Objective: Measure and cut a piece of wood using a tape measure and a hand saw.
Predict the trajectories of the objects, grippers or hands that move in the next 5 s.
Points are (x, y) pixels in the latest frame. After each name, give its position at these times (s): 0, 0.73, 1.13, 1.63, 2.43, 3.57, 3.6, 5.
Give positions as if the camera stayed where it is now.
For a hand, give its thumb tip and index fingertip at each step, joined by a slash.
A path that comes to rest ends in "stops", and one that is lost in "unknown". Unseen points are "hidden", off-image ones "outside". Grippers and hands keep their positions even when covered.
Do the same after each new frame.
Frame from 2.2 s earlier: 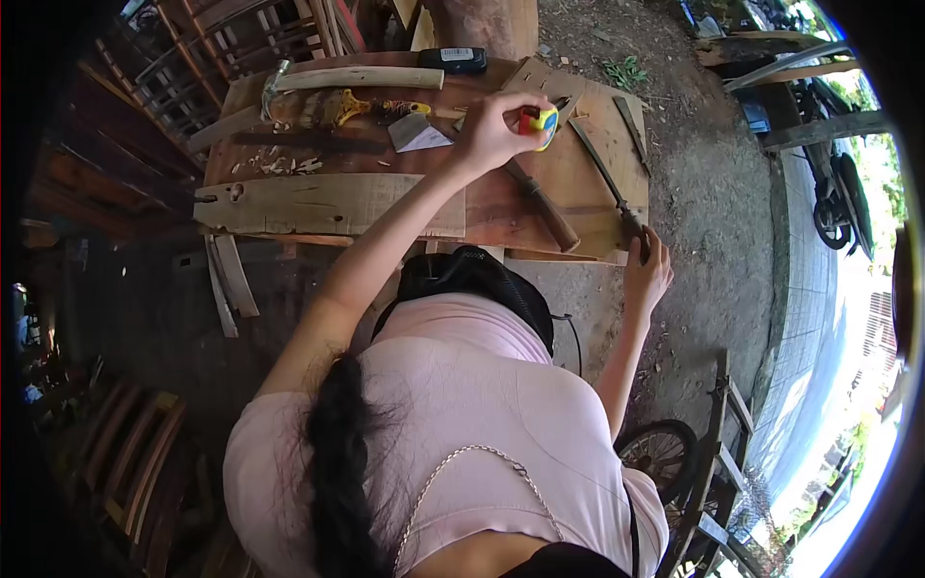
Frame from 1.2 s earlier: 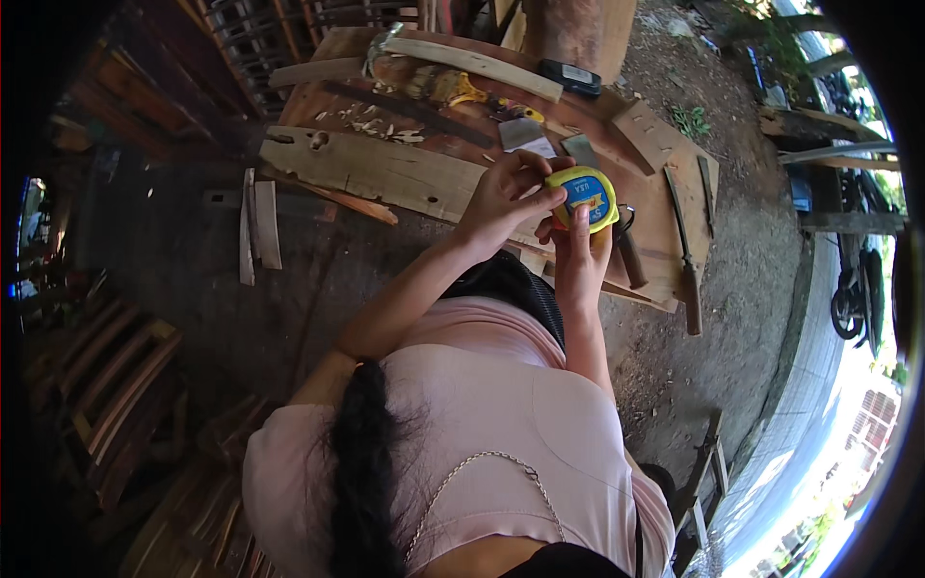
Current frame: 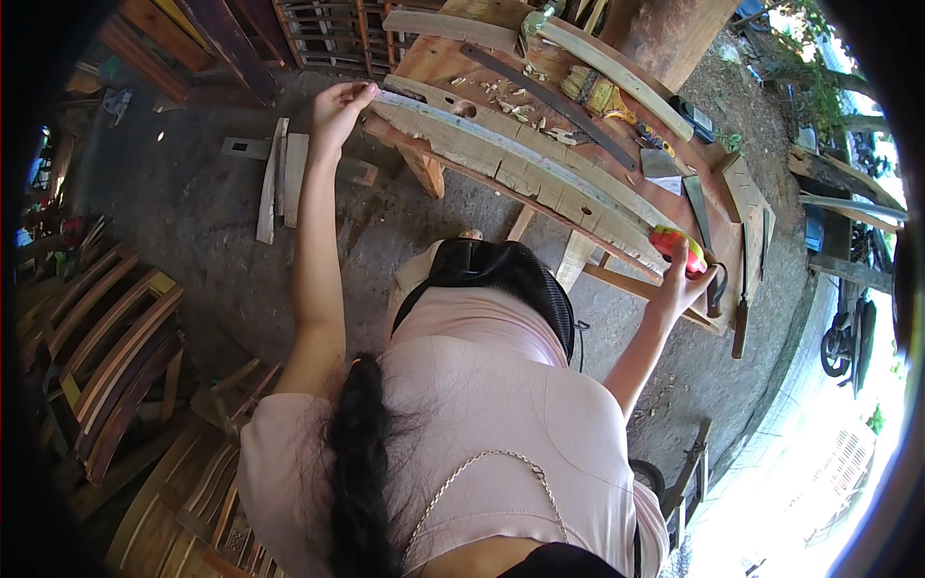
red and yellow tape measure: (676, 249) (687, 262) (698, 281) (700, 274) (695, 272) (659, 265) (655, 263) (695, 268)
left hand: (375, 86)/(371, 86) (378, 97)/(369, 101) (376, 94)/(370, 97) (374, 91)/(368, 95) (383, 91)/(377, 92) (393, 86)/(391, 92) (393, 85)/(391, 91) (382, 98)/(377, 101)
right hand: (681, 240)/(712, 260) (690, 254)/(700, 261) (698, 271)/(707, 279) (701, 264)/(717, 269) (704, 263)/(718, 273) (731, 269)/(729, 264) (733, 270)/(728, 263) (708, 272)/(717, 283)

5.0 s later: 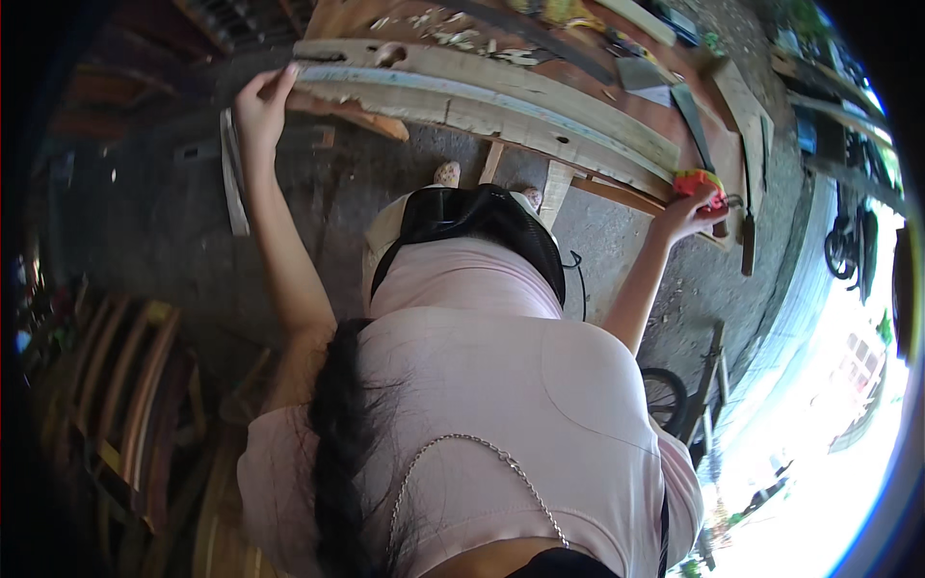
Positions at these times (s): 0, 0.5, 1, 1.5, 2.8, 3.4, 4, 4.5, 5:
left hand: (292, 68)/(290, 72) (279, 69)/(278, 73) (282, 67)/(282, 70) (290, 64)/(289, 68) (296, 66)/(289, 72) (296, 67)/(290, 73) (296, 64)/(285, 58) (299, 70)/(302, 22) (302, 70)/(304, 16)

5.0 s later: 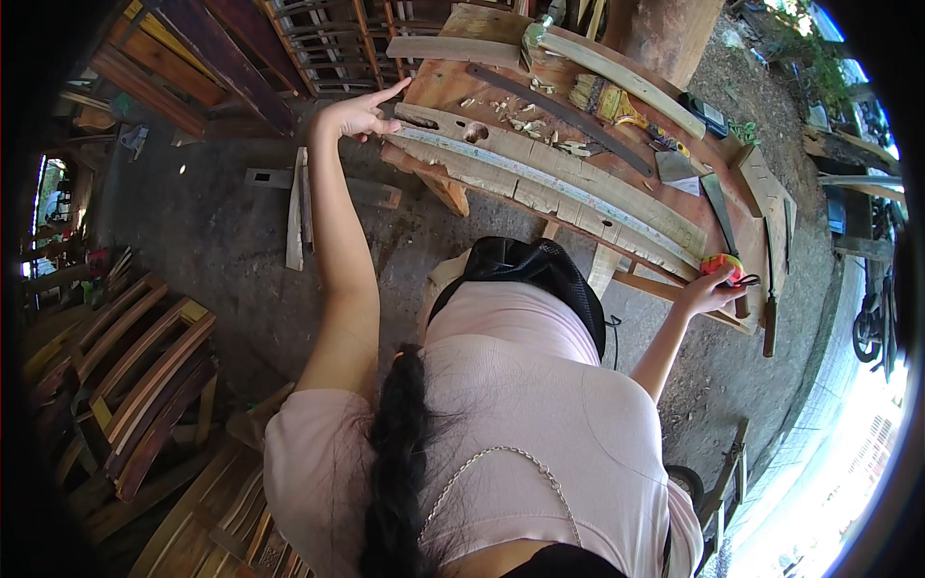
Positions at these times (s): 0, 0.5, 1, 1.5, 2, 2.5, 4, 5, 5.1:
red and yellow tape measure: (720, 269) (721, 270) (721, 269) (722, 270) (721, 270) (721, 269) (723, 271) (640, 221) (580, 194)
left hand: (402, 129)/(408, 81) (401, 128)/(412, 83) (403, 126)/(407, 85) (401, 127)/(395, 113) (401, 124)/(386, 115) (399, 125)/(385, 117) (396, 123)/(381, 130) stops
right hand: (730, 264)/(747, 281) (730, 263)/(744, 277) (731, 263)/(745, 278) (730, 262)/(744, 278) (731, 261)/(740, 276) (730, 260)/(742, 278) (727, 261)/(744, 279) (620, 228)/(653, 209) (555, 199)/(599, 181)

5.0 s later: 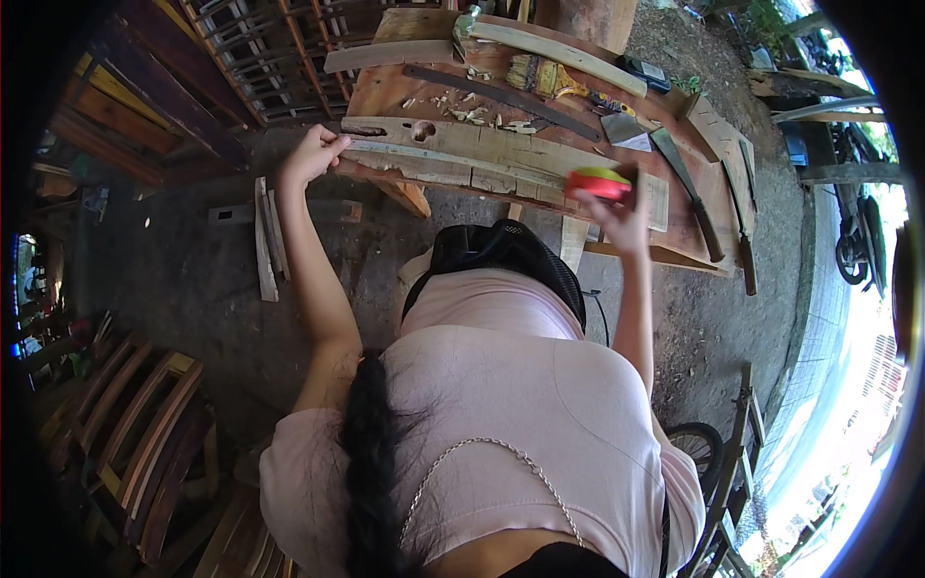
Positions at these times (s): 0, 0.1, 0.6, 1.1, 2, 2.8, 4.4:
red and yellow tape measure: (598, 185) (533, 168) (546, 204) (580, 248) (574, 238) stops
left hand: (348, 138)/(335, 144) (354, 141)/(338, 146) (501, 170)/(518, 178) (582, 169)/(570, 162) (585, 157)/(571, 149) stops
right hand: (580, 193)/(609, 170) (510, 177)/(550, 152) (518, 222)/(570, 190) (561, 252)/(591, 224) (559, 238)/(581, 238) stops

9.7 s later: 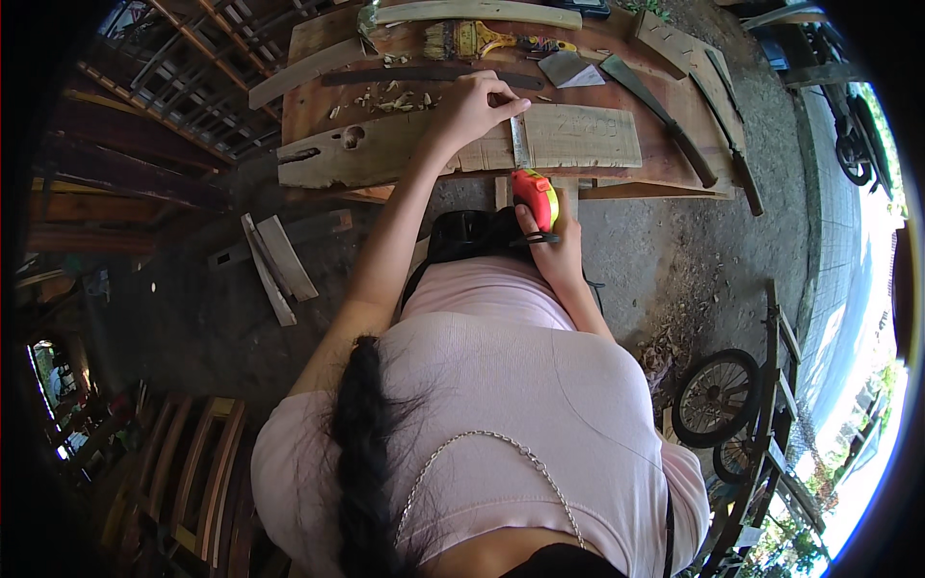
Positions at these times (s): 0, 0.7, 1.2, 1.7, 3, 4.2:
red and yellow tape measure: (536, 198) (536, 197) (535, 197) (547, 194) (702, 120) (706, 124)
left hand: (527, 106)/(512, 100) (528, 107)/(511, 99) (528, 105)/(511, 100) (504, 68)/(506, 90) (473, 69)/(462, 83) (508, 60)/(501, 56)
right hand: (520, 210)/(540, 195) (520, 211)/(540, 192) (522, 210)/(539, 193) (549, 197)/(548, 182) (716, 135)/(714, 140) (722, 164)/(711, 168)

